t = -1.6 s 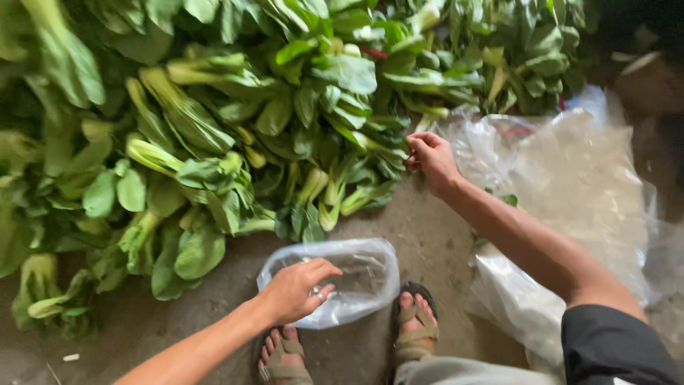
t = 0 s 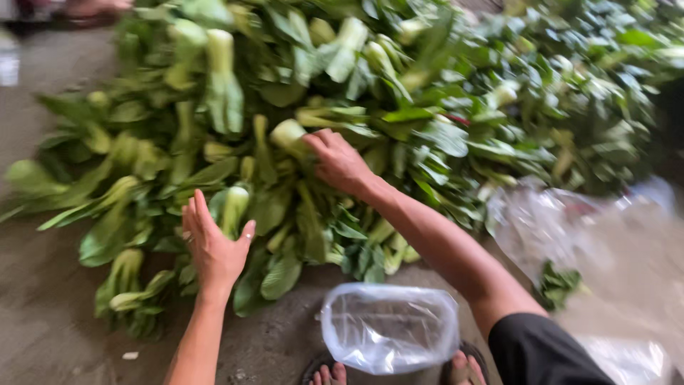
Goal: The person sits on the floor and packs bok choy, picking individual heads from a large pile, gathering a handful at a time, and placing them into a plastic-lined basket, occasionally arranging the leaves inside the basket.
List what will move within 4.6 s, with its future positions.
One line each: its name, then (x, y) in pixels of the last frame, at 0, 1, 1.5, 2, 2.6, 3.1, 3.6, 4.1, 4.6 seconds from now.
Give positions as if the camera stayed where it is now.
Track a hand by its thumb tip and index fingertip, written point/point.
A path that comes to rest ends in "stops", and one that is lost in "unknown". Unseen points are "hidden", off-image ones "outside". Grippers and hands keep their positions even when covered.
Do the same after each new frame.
loose bok choy leaf: hidden (422, 356) (414, 358) (563, 329) (581, 323) stops
loose clump of small bok choy: hidden hidden hidden hidden hidden (427, 86) (427, 86) (427, 86) (394, 74)
large bok choy head: hidden (303, 232) (298, 248) (318, 249) stops
left hand: (252, 224)/(197, 194) (312, 263)/(322, 228) (307, 288)/(314, 270) (307, 190)/(296, 195) (328, 196)/(334, 145) (326, 175)/(338, 155) (388, 292)/(405, 265) (290, 212)/(266, 184) (289, 226)/(268, 195)
right hand: (317, 166)/(300, 141) (466, 198)/(471, 193) (394, 360)/(389, 332) (521, 301)/(511, 294) (383, 163)/(367, 133) (372, 148)/(365, 128) (493, 270)/(472, 229) (371, 170)/(374, 124) (350, 76)/(337, 42)

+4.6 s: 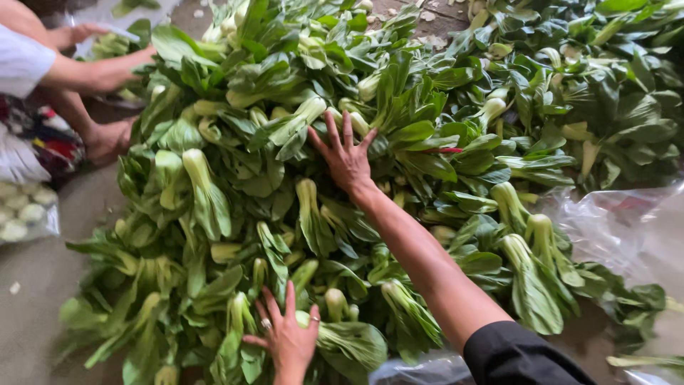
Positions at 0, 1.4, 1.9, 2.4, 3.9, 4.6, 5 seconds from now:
loose clump of small bok choy: (379, 128) (404, 191) (520, 256) (593, 292) stops
bundle of bok choy heads: hidden hidden hidden hidden (521, 279) (456, 366) (486, 319)
red plastic tie: (445, 151) hidden (563, 259) hidden hidden hidden hidden
left hand: (316, 307)/(287, 282) (303, 306)/(278, 279) (300, 314)/(276, 283) (351, 327)/(339, 321) (416, 349)/(403, 358) (443, 347)/(423, 349) (454, 384)/(445, 383)
right hand: (337, 144)/(314, 121) (413, 190)/(406, 162) (549, 217)/(531, 232) (641, 264)/(642, 254) (498, 298)/(494, 271) outside/(447, 360) (467, 358)/(463, 340)

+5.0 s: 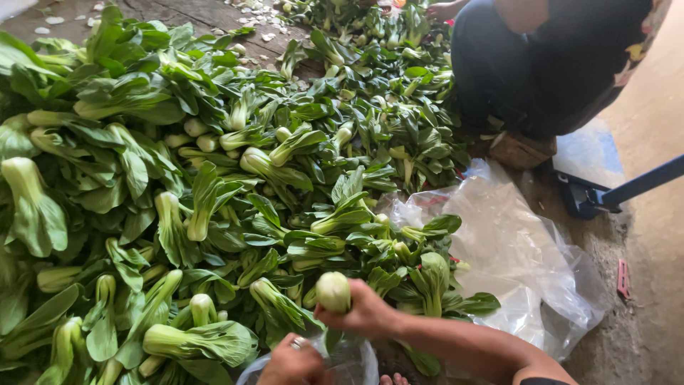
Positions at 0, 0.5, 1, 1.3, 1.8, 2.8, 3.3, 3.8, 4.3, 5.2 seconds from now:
bundle of bok choy heads: (333, 295) (333, 332) (338, 354) (337, 351) (325, 286) (183, 282) (317, 285) (336, 301) (350, 303) (349, 307)
left hand: (322, 372)/(313, 371) (342, 355)/(324, 317) (342, 370)/(349, 351) outside/(339, 379) (319, 308)/(284, 279) (196, 263)/(191, 256) (329, 298)/(308, 267) (357, 325)/(333, 275) (367, 322)/(332, 266) (375, 306)/(346, 284)
right hand: (320, 332)/(317, 318) (337, 364)/(324, 340) (336, 370)/(324, 350) (332, 373)/(322, 354) (312, 313)/(313, 277) (329, 247)/(323, 228) (337, 285)/(336, 250) (344, 302)/(334, 272) (364, 299)/(352, 276) (359, 301)/(347, 274)

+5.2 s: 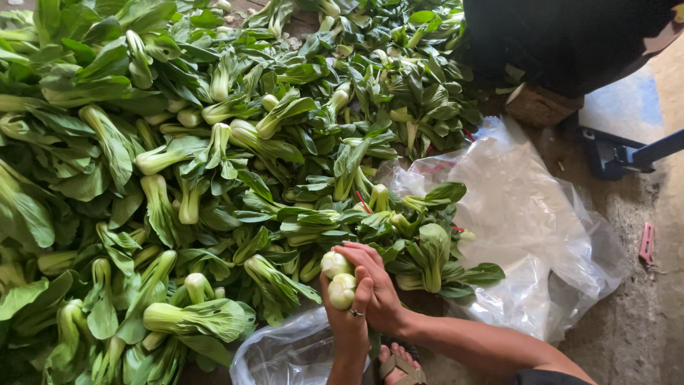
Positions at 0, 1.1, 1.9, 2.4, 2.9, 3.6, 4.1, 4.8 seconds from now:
bundle of bok choy heads: (341, 281) (310, 296) (336, 283) (347, 275) (316, 293) (321, 282) (328, 282) (358, 285)
left hand: (368, 279)/(340, 256) (316, 307)/(296, 258) (359, 310)/(322, 252) (371, 297)/(331, 255) (312, 297)/(312, 277) (327, 299)/(297, 252) (355, 312)/(307, 251) (402, 340)/(329, 264)
right hand: (349, 276)/(338, 248) (386, 199)/(401, 180) (345, 252)/(333, 238) (360, 247)/(335, 237) (319, 241)/(301, 226) (365, 185)/(376, 148) (345, 241)/(349, 188) (375, 270)/(349, 231)

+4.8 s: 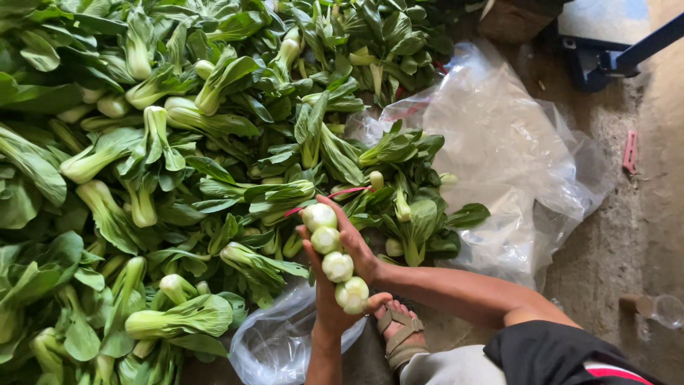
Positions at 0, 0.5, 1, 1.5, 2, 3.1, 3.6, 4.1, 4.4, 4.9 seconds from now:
clear plastic bag with rolled rim: (291, 340) (291, 340) (291, 340) (291, 340) (318, 327) (317, 321) (311, 318) (318, 321) (302, 328) (302, 328)
bundle of bok choy heads: (335, 255) (295, 265) (325, 262) (361, 258) (278, 350) (292, 331) (289, 325) (293, 321) (292, 330) (302, 319)
left hand: (386, 302)/(299, 239) (298, 287)/(277, 247) (301, 298)/(309, 238) (366, 294)/(337, 269) (279, 375)/(270, 381) (278, 376)/(274, 379) (288, 367)/(281, 368) (301, 373)/(300, 382) (260, 359)/(246, 366) (324, 338)/(313, 306)
right hand: (348, 238)/(318, 198) (283, 271)/(305, 216) (341, 317)/(343, 217) (387, 272)/(360, 240) (304, 364)/(270, 315) (313, 362)/(279, 301) (308, 355)/(277, 290) (312, 353)/(271, 299) (317, 359)/(263, 315) (443, 238)/(447, 231)

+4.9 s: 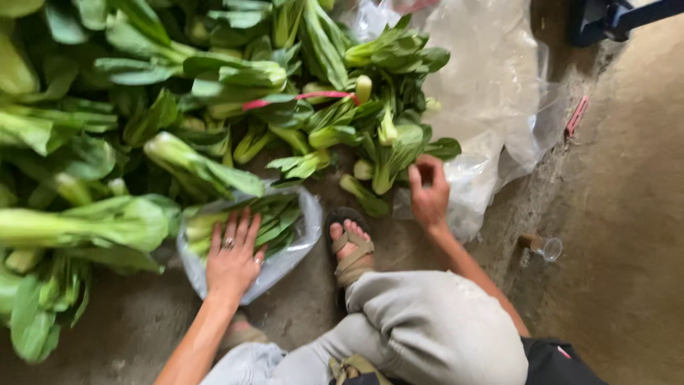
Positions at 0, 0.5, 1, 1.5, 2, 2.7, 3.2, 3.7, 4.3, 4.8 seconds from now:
bundle of bok choy heads: (242, 228) (234, 240) stops
large bok choy head: (85, 226) (85, 226) (85, 226) (98, 210) (132, 217) (142, 246) (129, 270) (138, 271) (179, 234) (173, 254)
slender bok choy head: (199, 169) (199, 169) (176, 154) (218, 116) (198, 156) (235, 123) (259, 129) stops
medium bok choy head: hidden hidden hidden hidden outside outside outside outside (195, 195) (173, 235)
left hand: (263, 247)/(254, 214) (253, 249)/(239, 210) (207, 236)/(207, 234) (53, 194)/(44, 202) (115, 210)/(94, 163) (132, 218)/(69, 185) (95, 239)/(86, 216) (154, 251)/(125, 228) (228, 230)/(165, 185) (213, 225)/(166, 205)
right hand: (411, 166)/(416, 160) (368, 202)/(380, 179) (152, 159)/(176, 136) (209, 115)/(190, 91) (171, 156)/(165, 101) (204, 142)/(193, 93) outside outside (214, 202)/(194, 168) (207, 240)/(160, 186)

